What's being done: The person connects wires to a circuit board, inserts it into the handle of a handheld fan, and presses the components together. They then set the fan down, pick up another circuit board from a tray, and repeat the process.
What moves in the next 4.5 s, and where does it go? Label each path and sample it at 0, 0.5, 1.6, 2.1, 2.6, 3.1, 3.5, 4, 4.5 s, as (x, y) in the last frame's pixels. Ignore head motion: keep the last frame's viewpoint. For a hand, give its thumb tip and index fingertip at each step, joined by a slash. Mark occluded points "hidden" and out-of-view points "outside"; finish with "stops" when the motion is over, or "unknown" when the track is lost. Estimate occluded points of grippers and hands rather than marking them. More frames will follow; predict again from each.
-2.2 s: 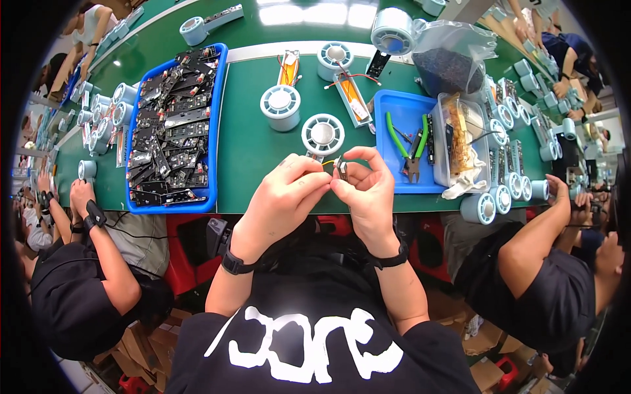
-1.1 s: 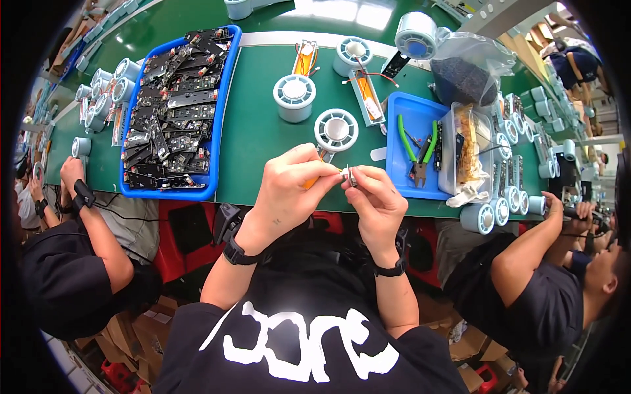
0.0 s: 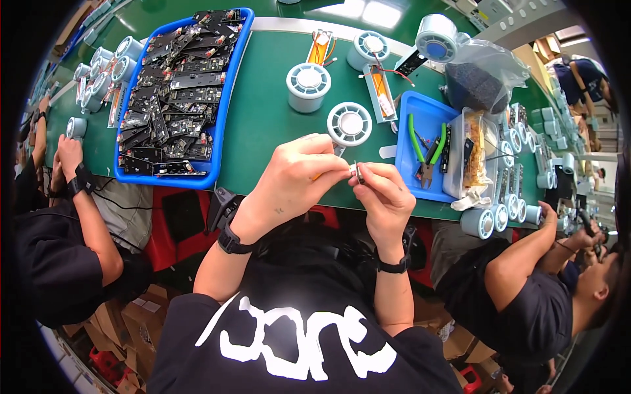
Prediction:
left hand: (345, 173)/(345, 165) (347, 174)/(347, 163) (312, 169)/(315, 154) (327, 153)/(330, 145) (341, 169)/(343, 162) (344, 174)/(345, 168) (344, 170)/(342, 167) (343, 169)/(346, 164) (344, 172)/(353, 163)
right hand: (355, 185)/(357, 166) (355, 189)/(355, 168) (374, 167)/(374, 147) (377, 166)/(376, 147) (362, 175)/(371, 155) (356, 188)/(365, 171) (354, 186)/(361, 166) (353, 186)/(358, 165) (353, 186)/(357, 168)

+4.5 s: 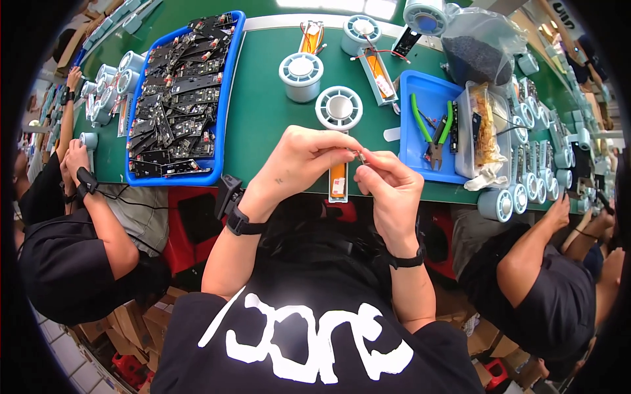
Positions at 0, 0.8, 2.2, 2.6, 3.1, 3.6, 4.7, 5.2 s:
light blue handheld fan with open handle: (338, 117) (338, 117) (338, 117) (340, 119) (341, 120) (341, 119) outside outside
black circuit board: (361, 157) (357, 165) (359, 144) (358, 158) (356, 154) (351, 149) outside outside
left hand: (348, 157)/(357, 147) (350, 166)/(344, 158) (329, 141)/(331, 133) (328, 148)/(333, 135) (330, 159)/(332, 140) (324, 162)/(331, 145) (314, 146)/(309, 131) (318, 152)/(318, 142)
right hand: (359, 171)/(361, 152) (359, 174)/(363, 166) (356, 154)/(359, 140) (353, 158)/(359, 142) (346, 154)/(354, 138) (341, 148)/(357, 135) outside outside

